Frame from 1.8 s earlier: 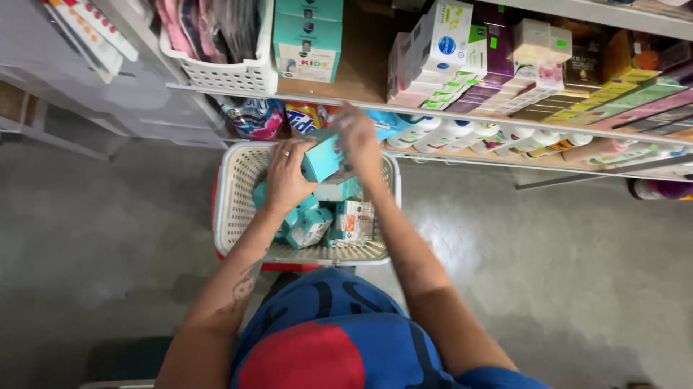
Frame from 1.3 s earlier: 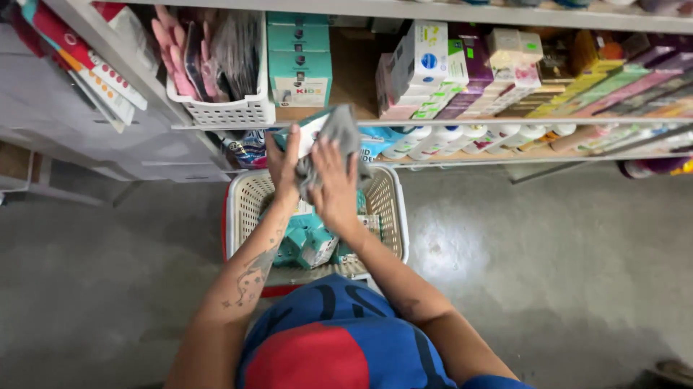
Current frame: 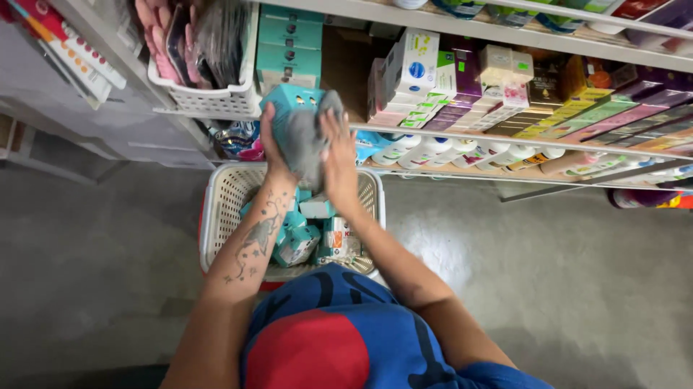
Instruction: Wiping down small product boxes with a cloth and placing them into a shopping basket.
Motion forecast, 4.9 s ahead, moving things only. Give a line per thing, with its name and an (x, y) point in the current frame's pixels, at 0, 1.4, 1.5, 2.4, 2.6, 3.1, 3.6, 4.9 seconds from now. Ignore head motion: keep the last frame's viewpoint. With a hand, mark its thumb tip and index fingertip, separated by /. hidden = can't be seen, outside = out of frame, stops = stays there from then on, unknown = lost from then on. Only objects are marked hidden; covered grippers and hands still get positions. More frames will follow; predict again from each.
gray cloth: (309, 140) (330, 140) (331, 142) (335, 143) (334, 145) (319, 140) (319, 120) (329, 159)
teal and white kids mask box: (290, 113) (283, 91) (282, 89) (282, 86) (282, 86) (280, 86) (272, 83) (272, 83)
left hand: (269, 104)/(308, 100) (282, 127)/(261, 103) (283, 127)/(262, 101) (264, 129)/(258, 110) (271, 128)/(263, 111) (291, 138)/(265, 115) (274, 116)/(277, 110) (276, 148)/(275, 140)
right hand: (322, 146)/(325, 114) (316, 121)/(332, 85) (314, 121)/(333, 89) (316, 120)/(336, 91) (313, 121)/(336, 106) (308, 120)/(326, 115) (311, 104)/(323, 95) (337, 142)/(343, 144)

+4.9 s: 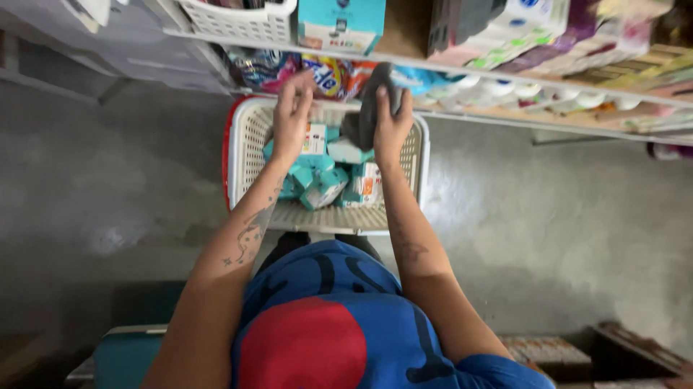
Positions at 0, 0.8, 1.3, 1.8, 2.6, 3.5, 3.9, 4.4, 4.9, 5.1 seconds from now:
gray cloth: (371, 108) (366, 201) (398, 154) (393, 83) (302, 87) (382, 89) (376, 146) (386, 51) (350, 74) (289, 105)
teal and white kids mask box: (365, 185) (363, 182) (348, 156) (340, 118) (323, 60) (340, 118) (344, 91) (303, 117) (318, 111) (311, 135)
left hand: (307, 87)/(305, 73) (363, 188)/(342, 180) (346, 182)/(327, 154) (330, 129)/(303, 91) (263, 57)/(284, 42) (342, 110)/(311, 53) (317, 60)/(271, 22) (273, 74)/(311, 68) (301, 72)/(325, 69) (302, 83)/(330, 83)
right hand: (385, 87)/(391, 88) (366, 199)/(384, 182) (410, 144)/(403, 144) (410, 53)/(399, 50) (313, 116)/(322, 75) (377, 48)/(373, 39) (362, 85)/(378, 47) (490, 37)/outside (351, 77)/(352, 30) (314, 97)/(299, 57)

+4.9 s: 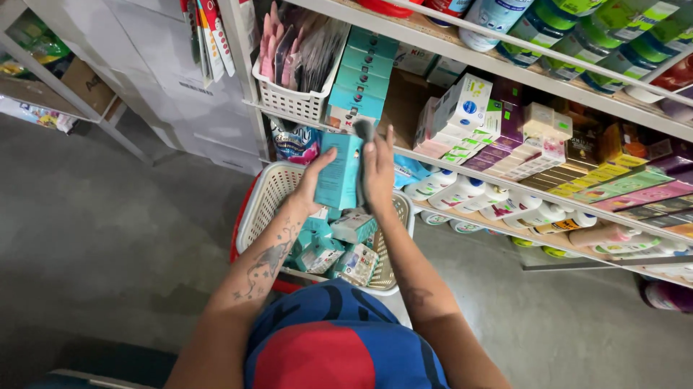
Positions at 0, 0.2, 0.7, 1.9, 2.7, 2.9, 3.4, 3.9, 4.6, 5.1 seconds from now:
gray cloth: (364, 151) (321, 159) (323, 155) (385, 194) (375, 159) (375, 158) (380, 155) (384, 150) (377, 144) (375, 113)
teal and white kids mask box: (339, 171) (330, 188) (347, 159) (384, 134) (373, 101) (372, 102) (378, 92) (374, 83) (374, 83) (364, 64)
left hand: (330, 153)/(346, 156) (329, 161)/(348, 166) (319, 154)/(343, 153) (363, 162)/(345, 121) (352, 139)/(334, 104) (352, 139)/(334, 102) (353, 134)/(337, 103) (351, 124)/(334, 96) (355, 112)/(337, 90) (355, 85)/(335, 64)
right hand: (365, 150)/(368, 128) (340, 153)/(334, 134) (336, 180)/(344, 156) (379, 167)/(401, 151) (377, 131)/(396, 115) (375, 131)/(394, 117) (397, 116)/(399, 120) (406, 115)/(400, 128) (389, 109)/(383, 113) (386, 78)/(384, 80)

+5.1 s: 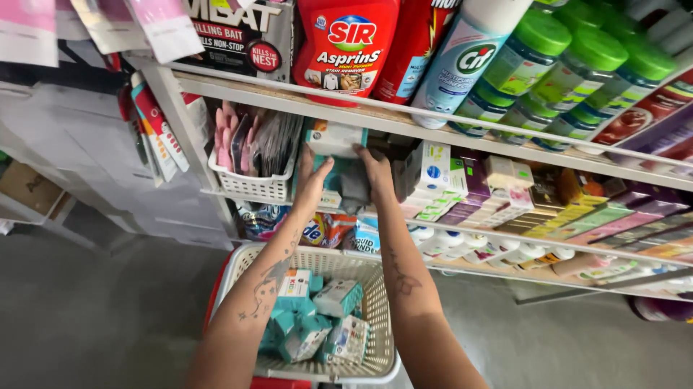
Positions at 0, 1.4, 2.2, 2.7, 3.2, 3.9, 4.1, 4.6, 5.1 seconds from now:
gray cloth: (353, 182) (349, 151) (349, 140) (355, 132) (354, 133) (356, 138) (353, 143) (329, 276) (322, 293)
teal and white kids mask box: (336, 138) (334, 108) hidden hidden hidden hidden hidden hidden hidden
teal and white kids mask box: (293, 287) (293, 287) (293, 287) (293, 287) (293, 287) (293, 287) (293, 287) (303, 275) (307, 285)
left hand: (329, 160)/(306, 141) (333, 118)/(309, 101) (337, 102)/(327, 84) (332, 80)/(325, 70) (339, 80)/(329, 67) (345, 88)/(337, 76) (350, 103)/(345, 88) (305, 283)/(297, 276) (303, 298)/(289, 297)
right hand: (359, 149)/(357, 149) (345, 124)/(353, 112) (349, 119)/(362, 98) (361, 103)/(365, 95) (359, 98)/(368, 89) (360, 104)/(367, 93) (371, 116)/(376, 107) (336, 252)/(333, 251) (318, 282)/(329, 277)

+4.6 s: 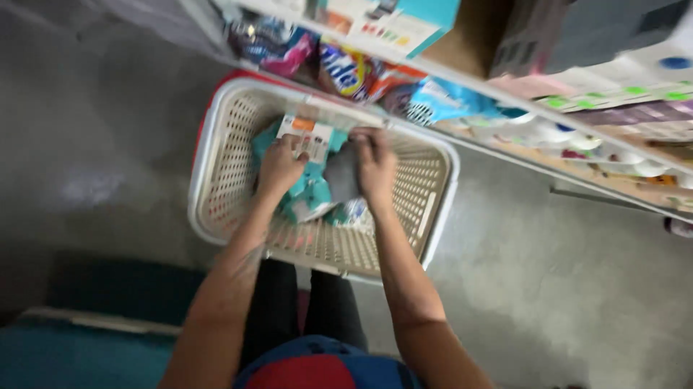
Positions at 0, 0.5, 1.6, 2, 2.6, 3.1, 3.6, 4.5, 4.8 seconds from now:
gray cloth: (342, 173) (327, 174) (426, 68) (376, 94) (396, 135) (381, 182) (384, 100) (414, 164) (368, 181)
teal and white kids mask box: (304, 140) (307, 153) (308, 174) (297, 172) (342, 120) (329, 138) (291, 125) (351, 284) (305, 242)
left hand: (305, 155)/(294, 140) (301, 168)/(283, 159) (305, 94)/(258, 42) (304, 58)/(286, 29) (306, 31)/outside (323, 81)/(360, 52) (195, 42)/outside (334, 244)/(385, 73) (320, 198)/(362, 80)
right hand: (361, 137)/(356, 134) (324, 162)/(341, 150) (511, 34)/outside (387, 45)/outside (397, 111)/(433, 49) (405, 143)/(489, 17) (429, 67)/(421, 24) (438, 60)/(415, 42) (403, 136)/(375, 69)

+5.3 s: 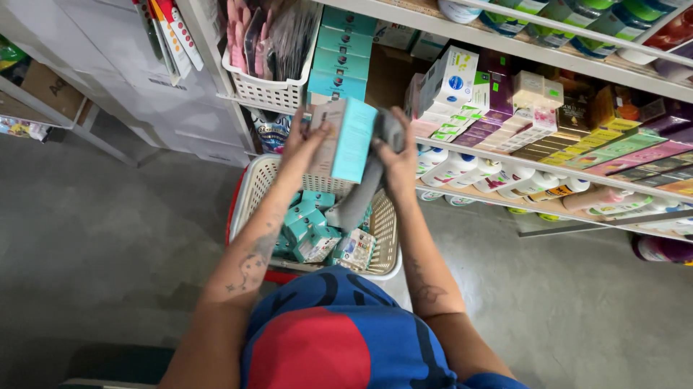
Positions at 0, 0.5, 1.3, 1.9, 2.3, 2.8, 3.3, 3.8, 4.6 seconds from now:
gray cloth: (371, 168) (400, 144) (399, 192) (387, 107) (389, 64) (388, 69) (387, 76) (386, 84) (330, 253)
teal and white kids mask box: (341, 140) (333, 150) (364, 139) (387, 47) (374, 24) hidden hidden hidden hidden
teal and white kids mask box: (303, 220) (303, 220) (303, 220) (303, 220) (303, 220) (303, 220) (303, 220) (303, 220) (306, 242)
left hand: (325, 127)/(307, 105) (322, 140)/(326, 133) (352, 134)/(342, 103) (368, 72)/(342, 28) (365, 28)/outside (363, 9)/outside (358, 14)/(357, 5) (363, 83)/(364, 64) (307, 248)/(280, 236)
right hand: (375, 143)/(392, 109) (428, 116)/(419, 106) (386, 153)/(393, 138) (392, 66)/(418, 51) (389, 20)/(400, 11) (398, 19)/(400, 12) (388, 26)/(392, 18) (387, 72)/(394, 57) (323, 240)/(333, 230)

